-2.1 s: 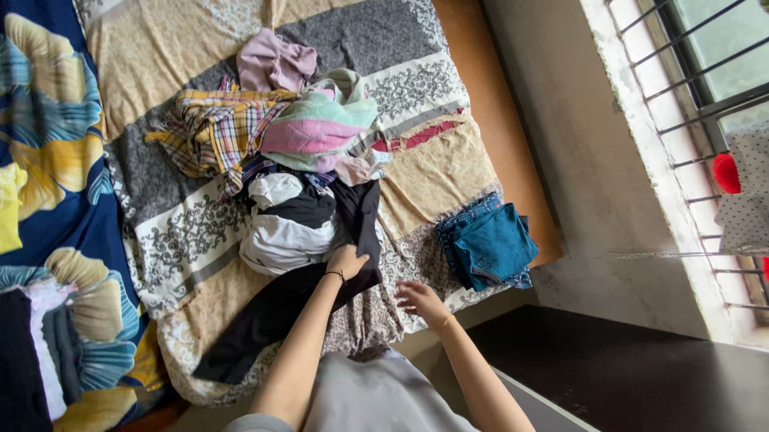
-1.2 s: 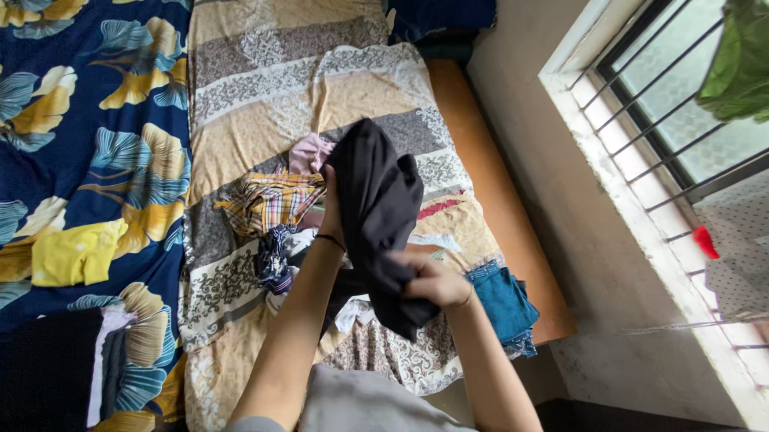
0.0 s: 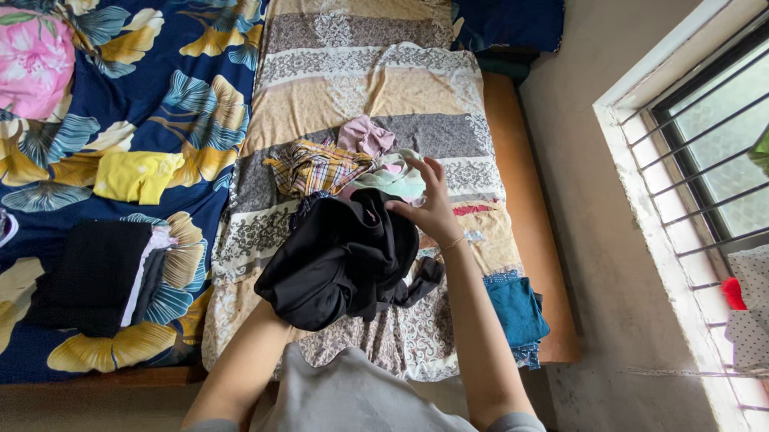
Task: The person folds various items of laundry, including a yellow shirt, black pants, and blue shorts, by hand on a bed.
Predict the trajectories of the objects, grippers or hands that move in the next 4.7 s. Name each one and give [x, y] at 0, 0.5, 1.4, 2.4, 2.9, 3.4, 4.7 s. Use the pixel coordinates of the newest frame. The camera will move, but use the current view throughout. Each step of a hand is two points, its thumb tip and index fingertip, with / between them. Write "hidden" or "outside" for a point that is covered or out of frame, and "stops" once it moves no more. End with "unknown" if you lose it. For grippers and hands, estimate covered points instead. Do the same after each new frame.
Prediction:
black pants: [340, 258] [378, 242] [480, 228] [449, 132] [434, 84] outside [389, 211]
left hand: [327, 222]/[357, 209] [338, 212]/[350, 206] [414, 150]/[418, 144] unknown
right hand: [390, 206]/[396, 169] [408, 170]/[426, 159] [572, 154]/[582, 128] unknown

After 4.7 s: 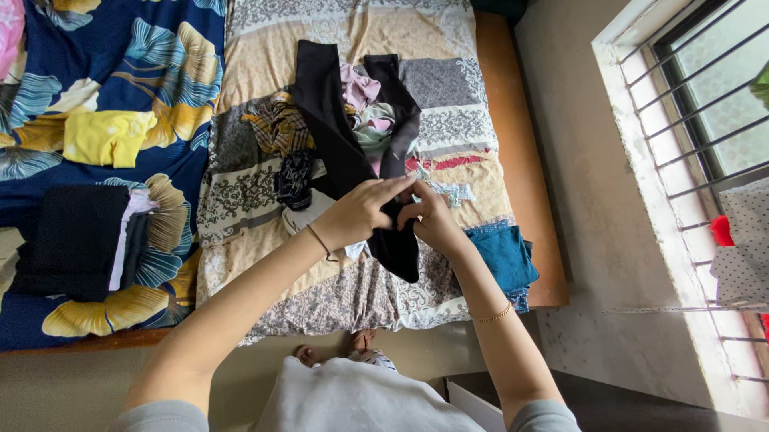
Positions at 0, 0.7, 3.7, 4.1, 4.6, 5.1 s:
black pants: [367, 174] [527, 203] outside outside outside outside
left hand: [380, 221]/[375, 228] [540, 170]/[575, 52] [380, 428]/[395, 421] outside outside outside
right hand: [415, 223]/[403, 221] [635, 166]/[673, 155] unknown

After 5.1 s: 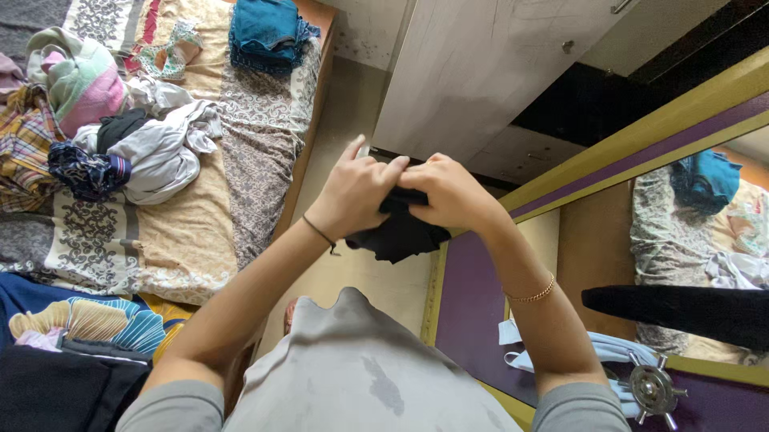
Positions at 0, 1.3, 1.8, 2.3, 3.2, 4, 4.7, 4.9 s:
black pants: [399, 228] [354, 248] [377, 166] [365, 228] [266, 220] [314, 93] [262, 52] [247, 40]
left hand: [393, 204]/[400, 162] [366, 187]/[374, 172] [278, 245]/[296, 241] [236, 232]/[247, 224] [334, 234]/[313, 221] [272, 121]/[297, 103] [259, 69]/[251, 70] [254, 68]/[237, 71]
right hand: [410, 207]/[404, 188] [378, 199]/[382, 169] [427, 121]/[437, 97] [466, 170]/[472, 157] [298, 193]/[296, 198] [351, 96]/[342, 98] [340, 52]/[337, 76] [325, 41]/[333, 61]

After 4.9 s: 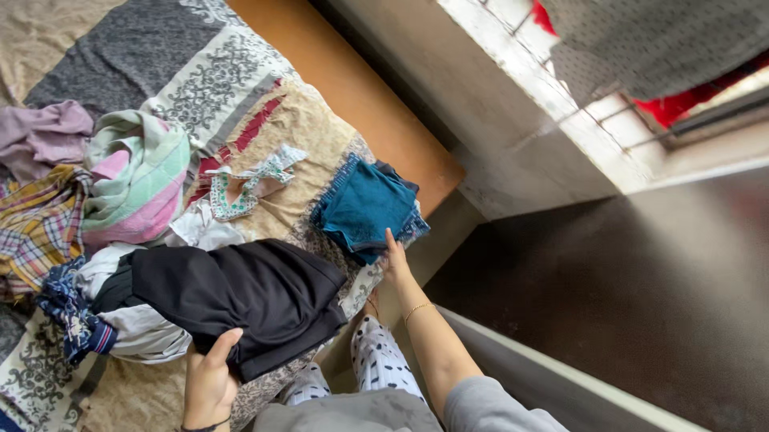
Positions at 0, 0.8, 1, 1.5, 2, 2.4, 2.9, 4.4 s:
black pants: [246, 300] [246, 238] [272, 206] [342, 213] [328, 232] stops
stack of folded teal and blue shorts: [369, 209] [352, 170] [376, 141] [397, 148] [378, 182] [370, 187] stops
pink handkerchief with green-dotted border: [252, 184] [252, 184] [252, 184] [252, 184] [252, 184] [247, 164] [276, 192] [109, 318]
left hand: [238, 331]/[225, 306] [256, 290]/[243, 273] [281, 262]/[269, 241] [370, 245]/[368, 241] [312, 246]/[311, 243] [254, 182]/[233, 174] [255, 205]/[259, 205] outside
right hand: [386, 226]/[389, 230] [356, 177]/[350, 183] [393, 153]/[383, 155] [421, 170]/[409, 170] [394, 199]/[387, 199] [401, 204]/[424, 195] [283, 213]/[267, 182] [159, 276]/[138, 249]

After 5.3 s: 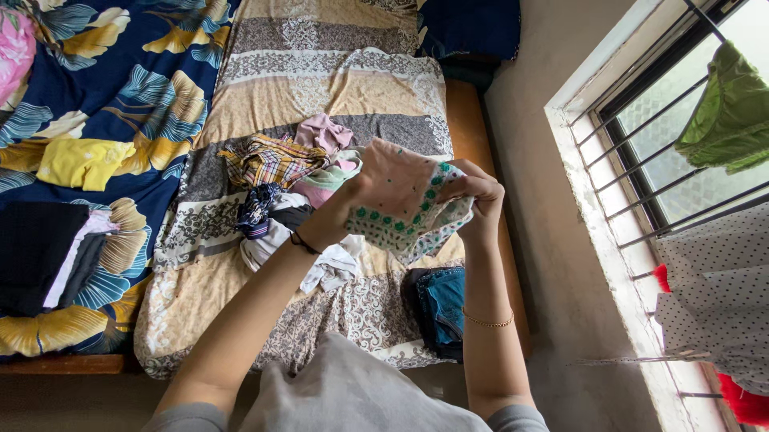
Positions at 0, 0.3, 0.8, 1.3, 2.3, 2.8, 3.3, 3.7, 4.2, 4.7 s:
pink handkerchief with green-dotted border: [406, 202] [403, 195] [383, 200] [366, 223] [80, 247] [54, 198] [137, 175] [151, 178] [110, 174] [110, 174]
navy patterned boxer briefs: [257, 210] [257, 210] [257, 210] [257, 210] [257, 210] [257, 210] [257, 210] [257, 210] [241, 199] [217, 195]
left hand: [368, 173]/[393, 177] [380, 198]/[380, 189] [358, 199]/[359, 195] [331, 227]/[343, 207] [60, 233]/[79, 231] [78, 207]/[87, 204] [145, 198]/[148, 191] [150, 203]/[144, 198] [213, 226]/[215, 215] [185, 205]/[195, 198]
right hand: [437, 193]/[437, 196] [475, 195]/[447, 152] [402, 211]/[402, 198] [400, 235]/[385, 224] [169, 263]/[171, 255] [95, 222]/[98, 213] [154, 211]/[169, 203] [195, 234]/[203, 227] [248, 224]/[247, 208] [212, 178]/[250, 160]

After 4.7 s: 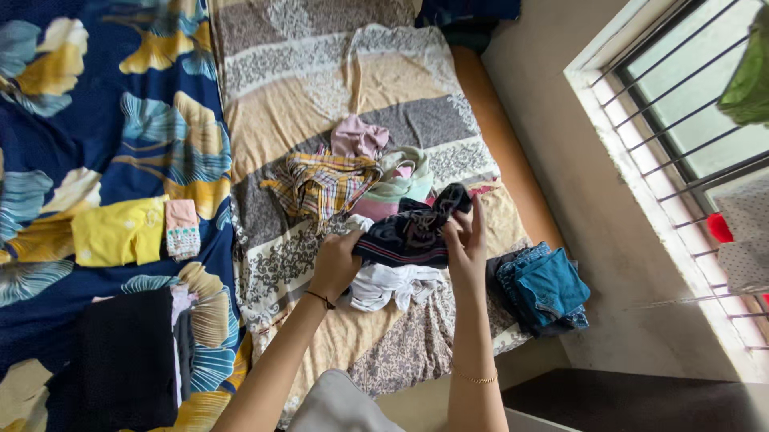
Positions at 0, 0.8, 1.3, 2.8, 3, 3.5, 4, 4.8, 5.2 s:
navy patterned boxer briefs: [408, 234] [375, 319] [455, 292] [513, 237] [550, 259] [495, 219] [469, 281] [457, 307] [588, 262]
left hand: [359, 250]/[365, 239] [395, 258]/[390, 262] [456, 232]/[451, 239] [532, 228]/[518, 239] [604, 263]/[594, 233] [476, 197]/[474, 202] [443, 304]/[446, 298] [446, 299]/[434, 298] [558, 279]/[548, 269]
right hand: [439, 225]/[466, 195] [426, 271]/[435, 254] [503, 242]/[498, 222] [549, 225]/[551, 213] [562, 240]/[561, 205] [536, 206]/[536, 193] [499, 311]/[493, 299] [478, 314]/[477, 313] [624, 263]/[632, 252]

